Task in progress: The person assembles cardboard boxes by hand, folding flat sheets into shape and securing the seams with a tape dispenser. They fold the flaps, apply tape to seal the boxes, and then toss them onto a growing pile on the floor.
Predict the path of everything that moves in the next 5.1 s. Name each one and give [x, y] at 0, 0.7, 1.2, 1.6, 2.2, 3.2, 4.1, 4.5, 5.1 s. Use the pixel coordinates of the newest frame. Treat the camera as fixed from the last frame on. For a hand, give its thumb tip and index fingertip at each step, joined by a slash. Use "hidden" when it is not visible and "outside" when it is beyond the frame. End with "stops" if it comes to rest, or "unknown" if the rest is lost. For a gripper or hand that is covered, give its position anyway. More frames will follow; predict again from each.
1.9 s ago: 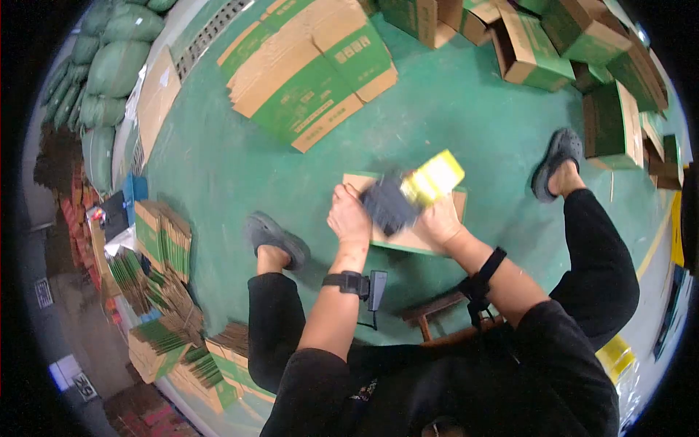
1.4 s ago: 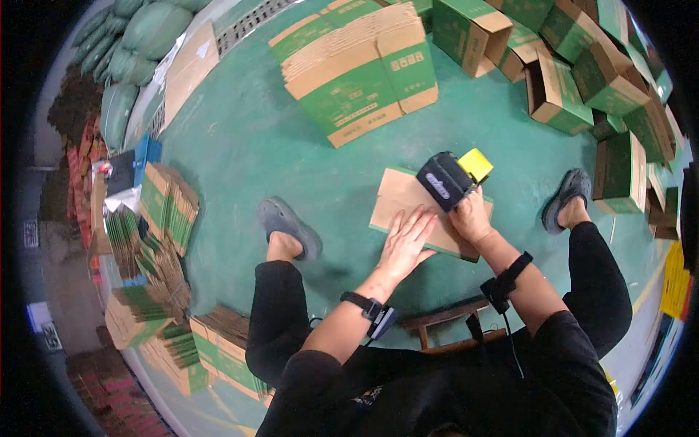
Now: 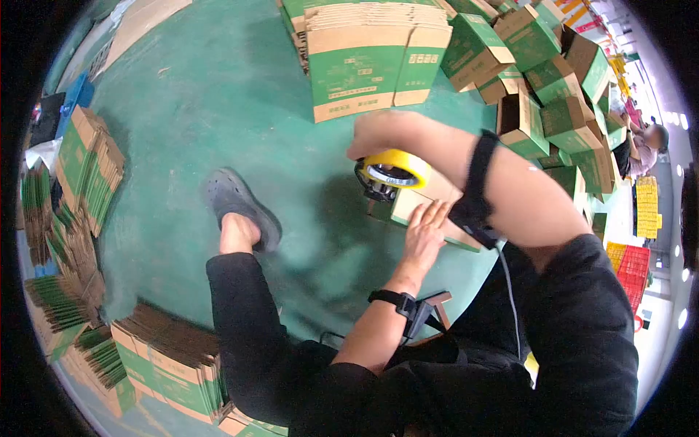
black tape dispenser with yellow tape roll: [388, 177] [526, 236] [510, 242] [503, 244] [524, 233] [593, 277] [639, 200] [591, 172] [602, 244]
green and brown cardboard box: [426, 214] [496, 210] [532, 217] [542, 237] [566, 261] [672, 166] hidden hidden hidden
left hand: [438, 240]/[447, 215] [440, 166]/[418, 142] [437, 168]/[422, 149] [445, 192]/[420, 161] [419, 219]/[402, 223] [475, 196]/[460, 190] [427, 219]/[419, 204] [387, 249]/[377, 236] [487, 222]/[483, 203]
right hand: [356, 157]/[364, 149] [539, 250]/[532, 235] [494, 222]/[488, 228] [484, 231]/[483, 232] [516, 231]/[511, 227] [596, 283]/[591, 271] [645, 206]/[637, 190] [609, 210]/[583, 189] [611, 236]/[600, 234]

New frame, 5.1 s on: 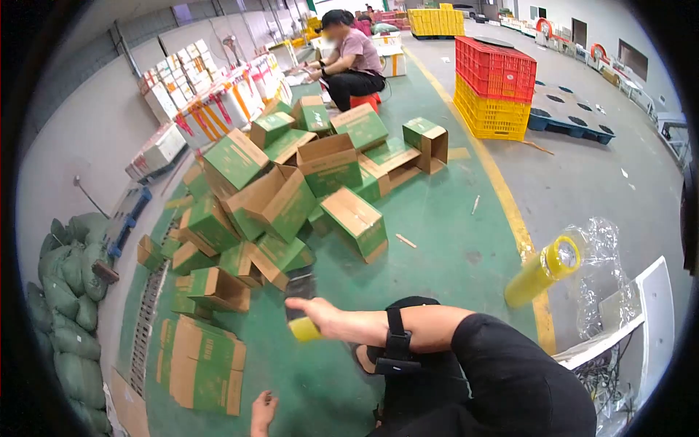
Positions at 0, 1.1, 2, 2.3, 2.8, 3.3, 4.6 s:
black tape dispenser with yellow tape roll: [301, 306] hidden [289, 280] [259, 302] [229, 345] [194, 323] [271, 358]
green and brown cardboard box: hidden hidden hidden hidden [195, 357] [215, 379] [272, 398]

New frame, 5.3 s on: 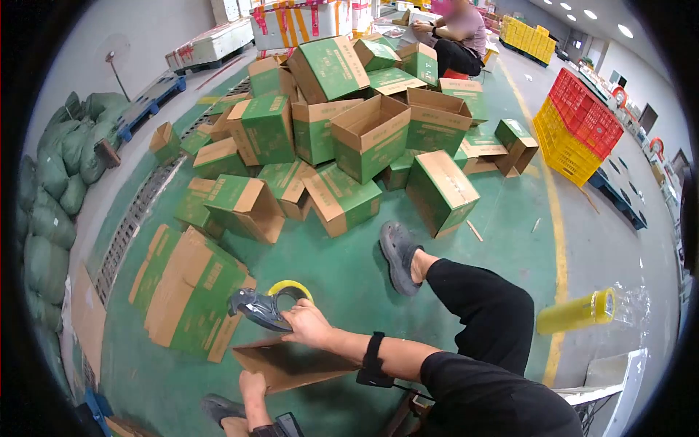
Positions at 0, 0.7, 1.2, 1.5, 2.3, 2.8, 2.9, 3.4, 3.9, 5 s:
black tape dispenser with yellow tape roll: [269, 306] [284, 346] [255, 285] [291, 319] [280, 333] [283, 316] [280, 314] [287, 312] [275, 321] [293, 357]
green and brown cardboard box: [293, 364] [293, 353] [297, 352] [300, 364] [306, 355] [296, 358] [294, 355] [297, 357] stops
left hand: [260, 375]/[253, 369] [317, 363]/[300, 346] [331, 365]/[293, 353] [285, 378]/[277, 376] [266, 355]/[243, 348] outside outside outside [259, 350]/[257, 358] [261, 358]/[271, 356]
right hand: [285, 341]/[288, 320] [301, 348]/[293, 336] [282, 316]/[280, 306] [314, 342]/[301, 326] [297, 351]/[283, 335] [298, 342]/[295, 328] [286, 345]/[287, 330] [289, 340]/[291, 331] [289, 348]/[285, 328] [311, 359]/[311, 343]

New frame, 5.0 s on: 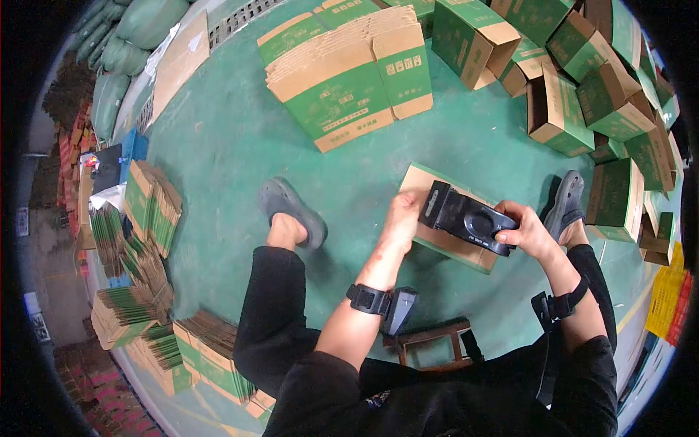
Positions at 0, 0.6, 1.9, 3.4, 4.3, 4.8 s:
black tape dispenser with yellow tape roll: [467, 219] [481, 223] [622, 148] [525, 254] [503, 181] [479, 213]
green and brown cardboard box: [453, 219] [438, 222] outside outside stops
green and brown cardboard box: hidden hidden hidden [470, 285] [444, 253] [473, 269]
left hand: [423, 188]/[434, 194] [396, 180]/[389, 187] unknown
right hand: [495, 240]/[495, 220] [499, 235]/[491, 202] [641, 168]/[623, 141] [504, 296]/[514, 272] [489, 228]/[507, 213] [485, 244]/[496, 228]

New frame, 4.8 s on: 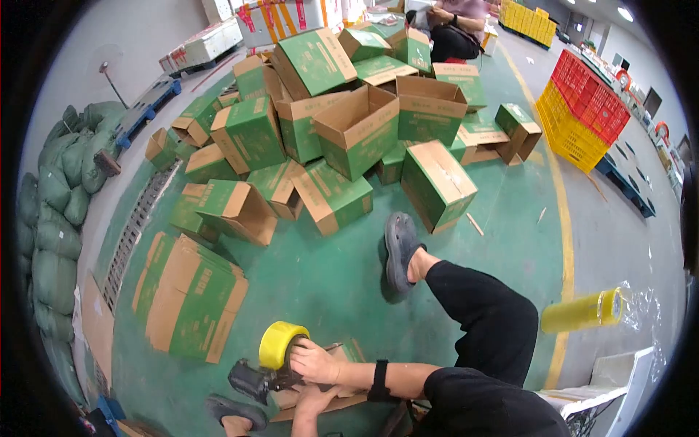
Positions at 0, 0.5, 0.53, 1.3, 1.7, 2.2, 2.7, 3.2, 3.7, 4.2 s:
black tape dispenser with yellow tape roll: [269, 363] [296, 347] [294, 344] [313, 383] [313, 385] [311, 386] [307, 389] [397, 357] [385, 390] [318, 346]
green and brown cardboard box: [319, 385] [321, 389] [321, 388] [352, 354] [347, 354] [356, 355] [355, 357] [349, 373] [316, 375] hidden
left hand: [341, 387]/[305, 374] [283, 404]/[266, 397] [278, 401]/[262, 393] [267, 380]/[256, 378] [285, 387]/[294, 380] [258, 391]/[264, 392] [262, 372]/[270, 364] [279, 361]/[249, 357] [274, 325]/[252, 325] [188, 287]/[164, 270]
right hand: [295, 373]/[289, 360] [322, 369]/[315, 353] [320, 369]/[312, 352] [334, 388]/[334, 377] [330, 392]/[335, 375] [325, 392]/[322, 366] [321, 391]/[303, 371] [400, 361]/[386, 352] [343, 379]/[355, 365] [337, 339]/[329, 321]

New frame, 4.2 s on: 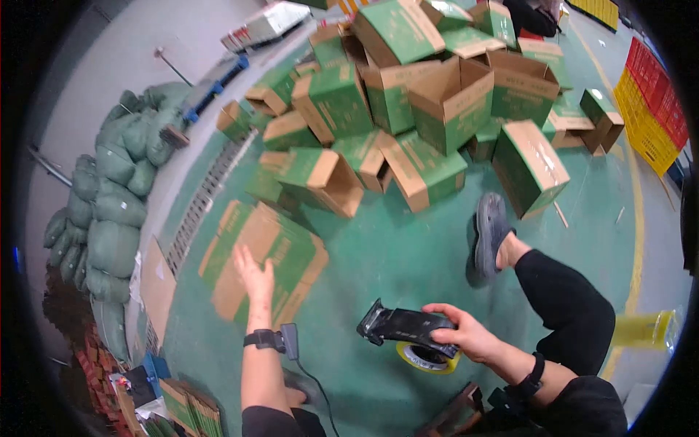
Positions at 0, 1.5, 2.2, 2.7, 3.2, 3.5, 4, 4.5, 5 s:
black tape dispenser with yellow tape roll: [411, 333] [446, 306] [427, 330] [401, 317] [379, 359] [374, 344] [393, 322] [374, 355] [380, 341]
green and brown cardboard box: [273, 265] [372, 358] [383, 371] [401, 376] [387, 369] [379, 382] [371, 372] [380, 364] [373, 374]
left hand: [265, 258]/[239, 240] [348, 370]/[350, 365] [318, 362]/[309, 360] [356, 379]/[343, 369] [361, 357]/[342, 340] [418, 373]/[405, 353] [339, 374]/[317, 364] [347, 352]/[326, 347] [404, 390]/[382, 371]
right hand: [435, 327]/[425, 306] [438, 357]/[447, 333] [436, 370]/[446, 342] [403, 361]/[414, 338] [400, 367]/[389, 351] [397, 356]/[384, 343] [396, 351]/[389, 334] [377, 360]/[363, 347] [390, 352]/[372, 343]

